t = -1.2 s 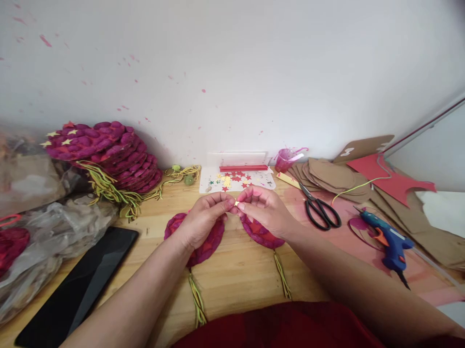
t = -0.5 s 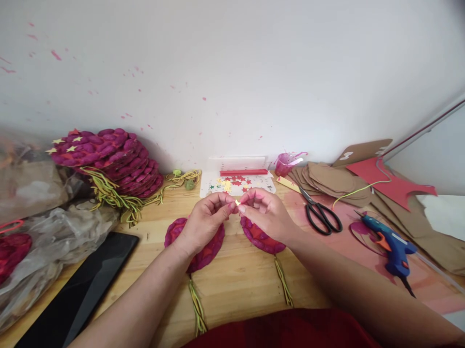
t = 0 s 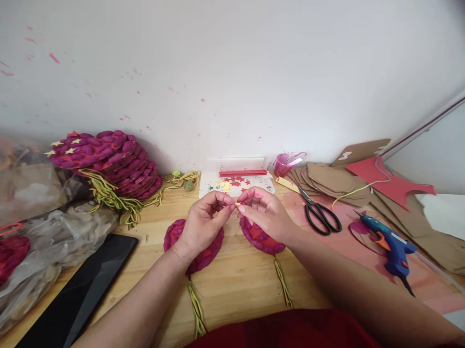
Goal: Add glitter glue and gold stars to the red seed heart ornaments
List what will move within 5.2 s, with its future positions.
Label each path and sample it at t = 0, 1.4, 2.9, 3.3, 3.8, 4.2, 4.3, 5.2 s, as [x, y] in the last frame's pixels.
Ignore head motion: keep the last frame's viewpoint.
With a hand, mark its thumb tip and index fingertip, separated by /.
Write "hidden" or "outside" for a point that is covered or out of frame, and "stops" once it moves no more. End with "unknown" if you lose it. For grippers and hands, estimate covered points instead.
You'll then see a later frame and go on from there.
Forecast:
small shiny gold star: [237, 204] [243, 223] hidden hidden hidden hidden hidden hidden
left hand: [234, 207]/[232, 205] [239, 220]/[231, 229] [255, 236]/[255, 237] [255, 239]/[256, 237] [284, 292]/[266, 287] [278, 288]/[276, 289] [278, 283]/[270, 284] [270, 270]/[275, 269]
right hand: [237, 207]/[241, 203] [265, 189]/[259, 187] [258, 193]/[249, 189] [258, 192]/[252, 189] [263, 182]/[261, 186] [262, 186]/[258, 186] [262, 188]/[259, 189] [378, 250]/[408, 266]

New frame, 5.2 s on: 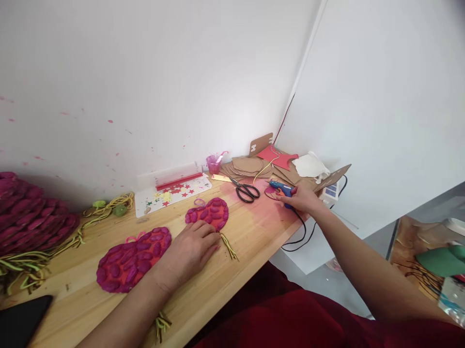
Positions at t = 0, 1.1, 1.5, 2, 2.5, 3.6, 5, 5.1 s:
blue hot glue gun: [285, 191] [243, 188] [219, 178] [216, 183] [214, 187] [216, 185] [215, 202] [215, 203]
left hand: [216, 243]/[221, 241] [212, 236]/[217, 232] [210, 234]/[212, 232] [173, 212]/[176, 214] [163, 205]/[163, 208] [201, 226]/[206, 228] [205, 240]/[211, 236] [205, 240]/[211, 236]
right hand: [279, 198]/[291, 199] [248, 201]/[249, 197] [217, 186]/[220, 191] [208, 195]/[217, 202] [207, 199]/[219, 208] [209, 197]/[211, 202] unknown

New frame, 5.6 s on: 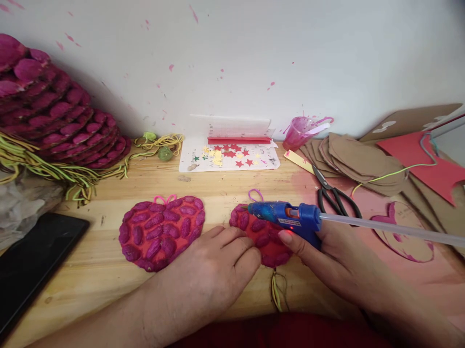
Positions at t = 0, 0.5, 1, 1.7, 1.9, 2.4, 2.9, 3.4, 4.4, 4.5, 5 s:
blue hot glue gun: [292, 218] [293, 219] [293, 218] [293, 218] [293, 218] [293, 217] [298, 207] [304, 196] [308, 191] [309, 191] [301, 197]
left hand: [252, 265]/[260, 258] [252, 264]/[258, 257] [251, 264]/[257, 257] [252, 263]/[258, 256] [251, 263]/[259, 255] [252, 262]/[257, 257] [251, 261]/[258, 256] [247, 258]/[260, 258] [249, 262]/[257, 258] stops

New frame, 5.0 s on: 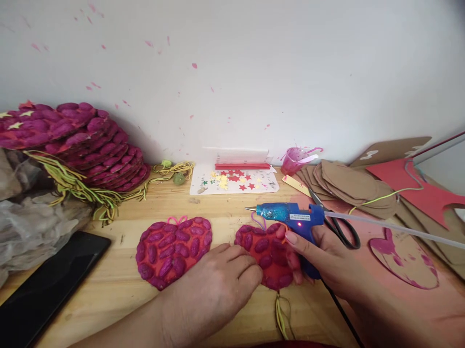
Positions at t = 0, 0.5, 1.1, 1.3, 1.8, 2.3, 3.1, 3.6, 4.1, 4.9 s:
blue hot glue gun: [296, 219] [292, 218] [293, 218] [293, 223] [294, 225] [292, 241] [293, 246] [295, 247] [295, 247] [293, 231]
left hand: [254, 280]/[259, 277] [255, 278]/[255, 280] [261, 282]/[256, 286] [262, 284]/[259, 289] [259, 293]/[261, 296] [265, 314]/[270, 298] [268, 319]/[270, 294] [267, 317]/[269, 294] [267, 316]/[268, 295] [258, 291]/[266, 292]
right hand: [283, 232]/[292, 262] [279, 230]/[280, 242] [281, 231]/[278, 237] [279, 232]/[282, 243] [281, 244]/[286, 256] [284, 260]/[270, 245] [285, 267]/[278, 259] [286, 269]/[283, 264] [286, 268]/[282, 263] [286, 247]/[310, 277]

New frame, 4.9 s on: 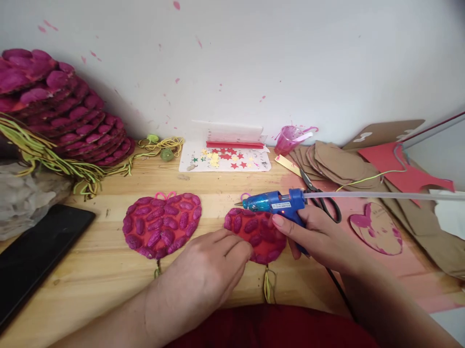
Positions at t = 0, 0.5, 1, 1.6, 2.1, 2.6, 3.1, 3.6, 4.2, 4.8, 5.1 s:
blue hot glue gun: [281, 205] [302, 191] [298, 192] [293, 192] [291, 192] stops
small shiny gold star: hidden [232, 216] [233, 202] [237, 210] stops
left hand: [244, 257]/[251, 259] [229, 222]/[234, 222] [226, 207]/[230, 207] [231, 220]/[236, 216] [230, 222]/[236, 214] [223, 217]/[236, 209] [225, 224]/[241, 215] [230, 208]/[236, 205] [226, 209]/[230, 212] [224, 212]/[230, 217] [224, 213]/[231, 217]
right hand: [273, 218]/[293, 245] [294, 195]/[280, 213] [287, 191]/[274, 210] [284, 192]/[271, 211] [281, 193]/[271, 212] [281, 192]/[276, 213] [278, 193]/[273, 213] stops

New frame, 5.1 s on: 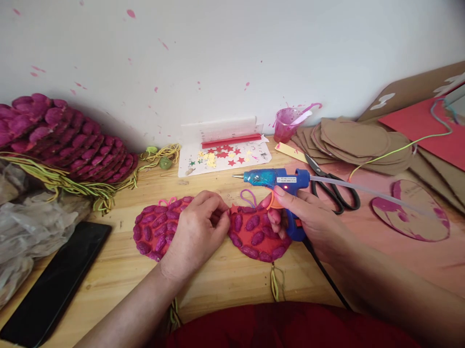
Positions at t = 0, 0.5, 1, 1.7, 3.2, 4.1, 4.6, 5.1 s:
left hand: [222, 213]/[229, 216] [220, 213]/[230, 205] [224, 224]/[239, 210] [221, 223]/[238, 210] [222, 223]/[238, 210] [233, 217]/[237, 212] [233, 219]/[235, 216] [231, 212]/[235, 210]

